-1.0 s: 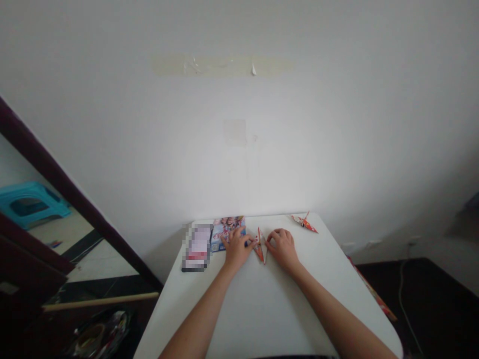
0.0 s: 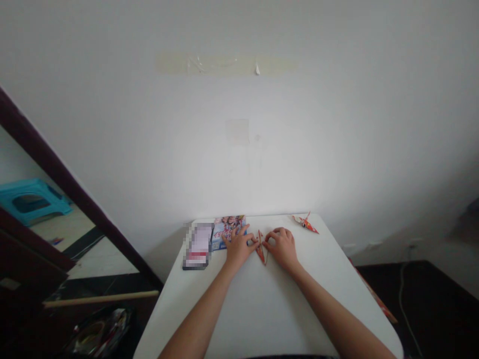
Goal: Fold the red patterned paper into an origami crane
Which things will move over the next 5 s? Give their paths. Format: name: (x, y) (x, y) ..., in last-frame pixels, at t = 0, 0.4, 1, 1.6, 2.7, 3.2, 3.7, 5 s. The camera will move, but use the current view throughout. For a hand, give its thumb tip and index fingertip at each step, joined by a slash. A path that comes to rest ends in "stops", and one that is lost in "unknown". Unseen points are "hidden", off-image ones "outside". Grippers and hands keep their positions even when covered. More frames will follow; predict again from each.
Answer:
red patterned origami paper: (261, 247) (261, 247) (261, 248) (262, 247) (259, 244) (261, 245) (260, 246) (271, 232)
left hand: (258, 244)/(256, 244) (259, 244)/(256, 244) (257, 245)/(254, 245) (256, 247)/(256, 244) (262, 260)/(257, 243) (256, 253)/(256, 244) (256, 249)/(254, 249) (251, 240)/(252, 230)
right hand: (265, 243)/(267, 241) (264, 243)/(266, 241) (266, 242)/(265, 241) (268, 243)/(265, 241) (267, 255)/(266, 241) (265, 260)/(266, 237) (266, 251)/(266, 240) (279, 237)/(277, 238)

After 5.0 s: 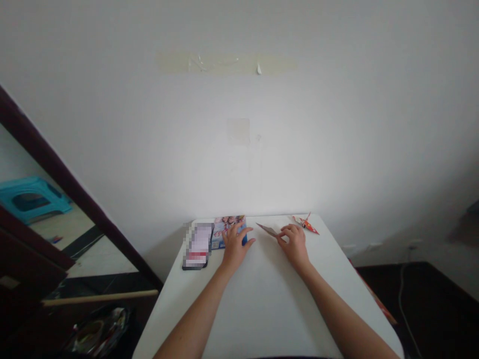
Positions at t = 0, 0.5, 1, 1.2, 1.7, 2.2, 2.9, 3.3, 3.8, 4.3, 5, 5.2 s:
red patterned origami paper: (271, 232) (265, 239) (264, 245) stops
left hand: (251, 240)/(252, 230) (250, 237)/(249, 231) (257, 245)/(257, 238) (258, 247)/(259, 238) (258, 249)/(260, 242) (259, 245)/(258, 245) (256, 250)/(258, 245) (256, 250)/(257, 244) (258, 255)/(258, 244) stops
right hand: (279, 237)/(277, 238) (271, 243)/(272, 245) (268, 248)/(263, 248) (267, 247)/(264, 244) (266, 248)/(263, 243) (266, 247)/(264, 243) (268, 248)/(264, 243) (271, 244)/(269, 245) (272, 252)/(267, 251) (269, 255)/(268, 253) (268, 246)/(267, 246) (269, 244)/(268, 245)

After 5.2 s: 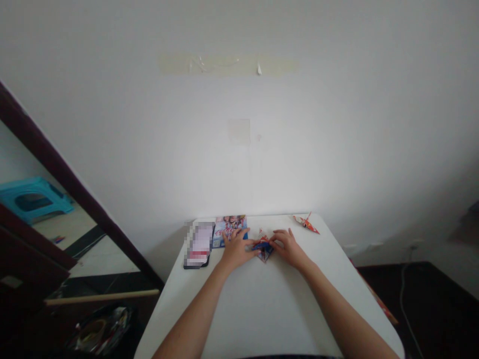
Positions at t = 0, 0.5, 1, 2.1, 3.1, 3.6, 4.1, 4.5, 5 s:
left hand: (259, 253)/(258, 245) (257, 249)/(258, 247) (258, 249)/(258, 246) (258, 241)/(258, 243) (257, 243)/(258, 235) (260, 244)/(260, 240) stops

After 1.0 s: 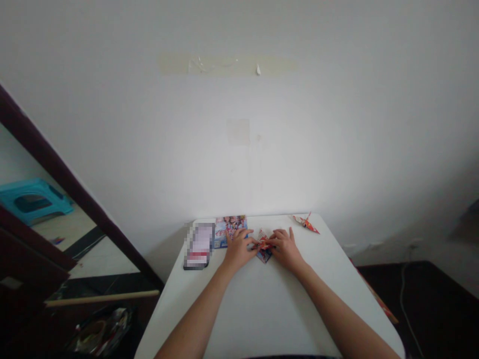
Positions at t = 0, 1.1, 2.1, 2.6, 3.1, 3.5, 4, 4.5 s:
left hand: (258, 249)/(258, 246) (258, 241)/(258, 243) (257, 243)/(258, 235) (260, 244)/(260, 240) stops

